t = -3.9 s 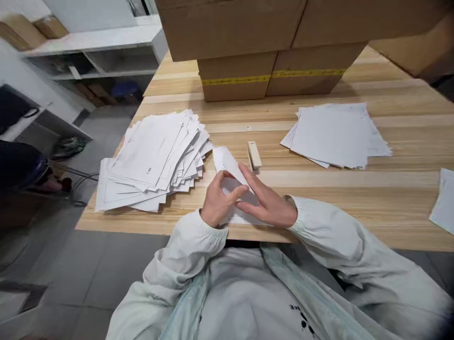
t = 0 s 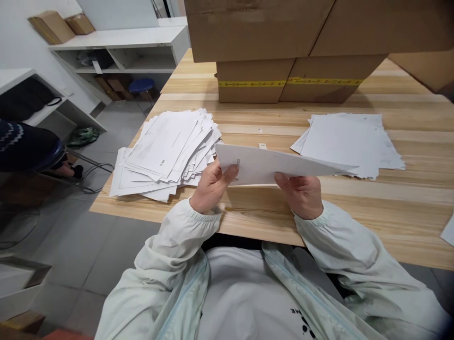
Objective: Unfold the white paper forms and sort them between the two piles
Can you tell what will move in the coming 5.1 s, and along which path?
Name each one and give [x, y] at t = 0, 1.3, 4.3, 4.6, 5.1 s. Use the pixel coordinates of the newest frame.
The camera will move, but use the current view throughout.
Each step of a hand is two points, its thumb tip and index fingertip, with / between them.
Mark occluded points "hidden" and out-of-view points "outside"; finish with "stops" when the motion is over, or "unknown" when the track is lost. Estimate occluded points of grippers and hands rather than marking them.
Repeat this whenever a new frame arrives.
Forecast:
white paper form with round seal: [273, 166] [295, 210] [342, 142] stops
white printed paper form: hidden hidden [243, 173] [242, 179] [238, 184]
left hand: [246, 164]/[244, 164] [263, 194]/[266, 188] [238, 203]/[244, 198] [252, 195]/[240, 186] [255, 191]/[238, 177]
right hand: [275, 175]/[271, 169] [308, 187]/[314, 170] [248, 201]/[236, 176] [241, 219]/[232, 177] [236, 224]/[240, 168]

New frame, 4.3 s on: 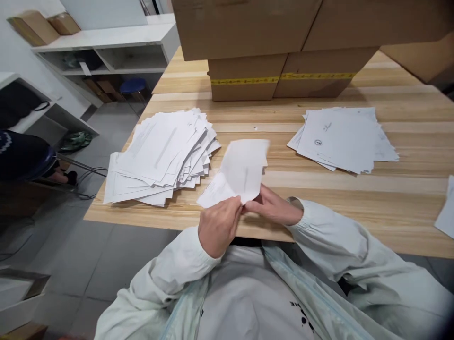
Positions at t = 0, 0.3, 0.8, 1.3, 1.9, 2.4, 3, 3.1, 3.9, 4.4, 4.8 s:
white printed paper form: [240, 174] [239, 179] [235, 184] [238, 179] [258, 173] [301, 145] [398, 143] [398, 143] [250, 186] stops
left hand: [236, 204]/[242, 198] [250, 195]/[237, 187] [252, 191]/[235, 177] [232, 183]/[232, 183] [200, 163]/[191, 156] [222, 161]/[230, 160] [220, 162]/[228, 161] [221, 162]/[229, 162] [231, 170]/[226, 170] [228, 164]/[228, 159] [225, 164]/[230, 165]
right hand: [246, 201]/[233, 176] [239, 221]/[229, 178] [235, 225]/[237, 168] [236, 209]/[252, 160] [273, 171]/[268, 168] [302, 157]/[292, 163] [333, 147]/[315, 161] [332, 147]/[315, 164] [270, 181]/[263, 176] [269, 182]/[262, 177] [267, 184]/[263, 177]

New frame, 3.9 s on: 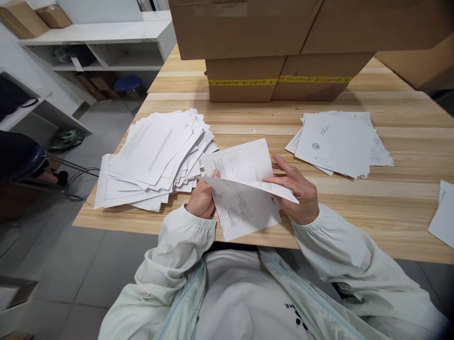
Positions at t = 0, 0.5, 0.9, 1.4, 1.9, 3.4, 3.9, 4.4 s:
white printed paper form: [248, 192] [248, 191] [249, 194] [253, 198] [258, 202] [298, 169] [281, 175] [265, 181]
white printed paper form: hidden hidden hidden hidden hidden [256, 178] [165, 149] [165, 151]
left hand: [229, 175]/[224, 175] [226, 169]/[226, 163] [223, 170]/[227, 170] [238, 182]/[226, 195] [227, 176]/[234, 177] [268, 242]/[263, 212] [156, 147]/[119, 121] [236, 167]/[250, 167]
right hand: [269, 186]/[262, 181] [268, 187]/[261, 183] [266, 190]/[262, 183] [271, 187]/[266, 185] [270, 189]/[264, 188] [286, 170]/[273, 161] unknown

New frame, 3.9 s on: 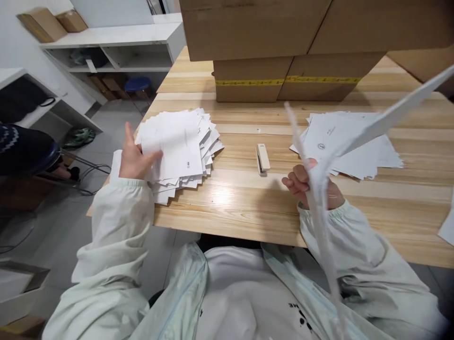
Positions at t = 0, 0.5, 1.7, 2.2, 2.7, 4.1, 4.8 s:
white printed paper form: [285, 173] [269, 179] [271, 188] [271, 190] [285, 201] [288, 218] [322, 157]
left hand: [164, 145]/[131, 119] [240, 164]/[254, 165] [261, 181]/[262, 178] [267, 184]/[258, 181] [267, 190]/[246, 157] [262, 193]/[268, 187] [246, 186]/[255, 178]

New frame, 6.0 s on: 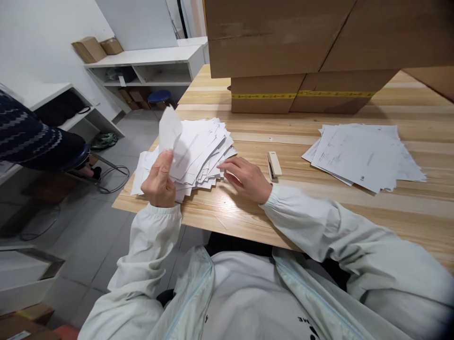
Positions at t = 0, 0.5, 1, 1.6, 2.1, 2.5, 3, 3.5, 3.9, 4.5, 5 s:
white printed paper form: [172, 140] [182, 149] [180, 152] [261, 182] [289, 179] [262, 184] [273, 188] [281, 185] [290, 181] [303, 206] [301, 214]
left hand: [163, 165]/[163, 150] [177, 165]/[182, 155] [182, 172]/[186, 164] [224, 161]/[239, 168] [240, 166]/[249, 163] [236, 167]/[245, 162] [253, 169]/[260, 171] [269, 174]/[278, 168] [276, 173]/[272, 175] [280, 193]/[260, 161] [276, 200]/[281, 195]
right hand: [226, 173]/[216, 169] [208, 154]/[205, 151] [189, 146]/[198, 154] [288, 188]/[285, 190] [318, 171]/[318, 173] unknown

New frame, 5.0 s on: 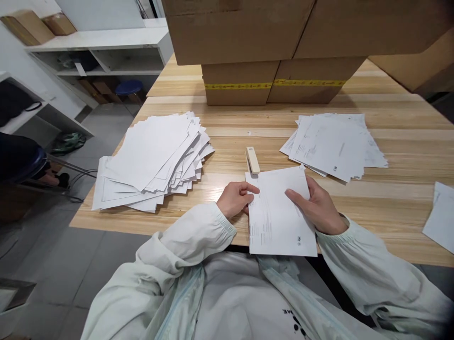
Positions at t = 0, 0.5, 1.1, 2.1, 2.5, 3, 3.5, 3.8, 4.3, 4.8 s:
white printed paper form: [280, 212] [281, 216] [263, 219] [331, 149] stops
blank white paper sheets: [151, 151] [151, 151] [151, 151] [151, 149] [151, 146] [188, 169] [243, 196] [242, 193] stops
left hand: [256, 200]/[260, 194] [256, 198]/[259, 191] [237, 208]/[239, 204] [159, 172]/[150, 156] [149, 166]/[149, 158] [194, 190]/[197, 203] [217, 185]/[201, 166] [229, 191]/[222, 174] [227, 190]/[221, 175] [200, 171]/[223, 173]
right hand: [286, 192]/[289, 178] [243, 140]/[237, 145] [273, 150]/[266, 151] [364, 144]/[394, 127] [318, 148]/[323, 132] [259, 178]/[249, 166] [259, 185]/[251, 178] [261, 177]/[267, 152] [261, 179]/[265, 155] [258, 189]/[255, 189]

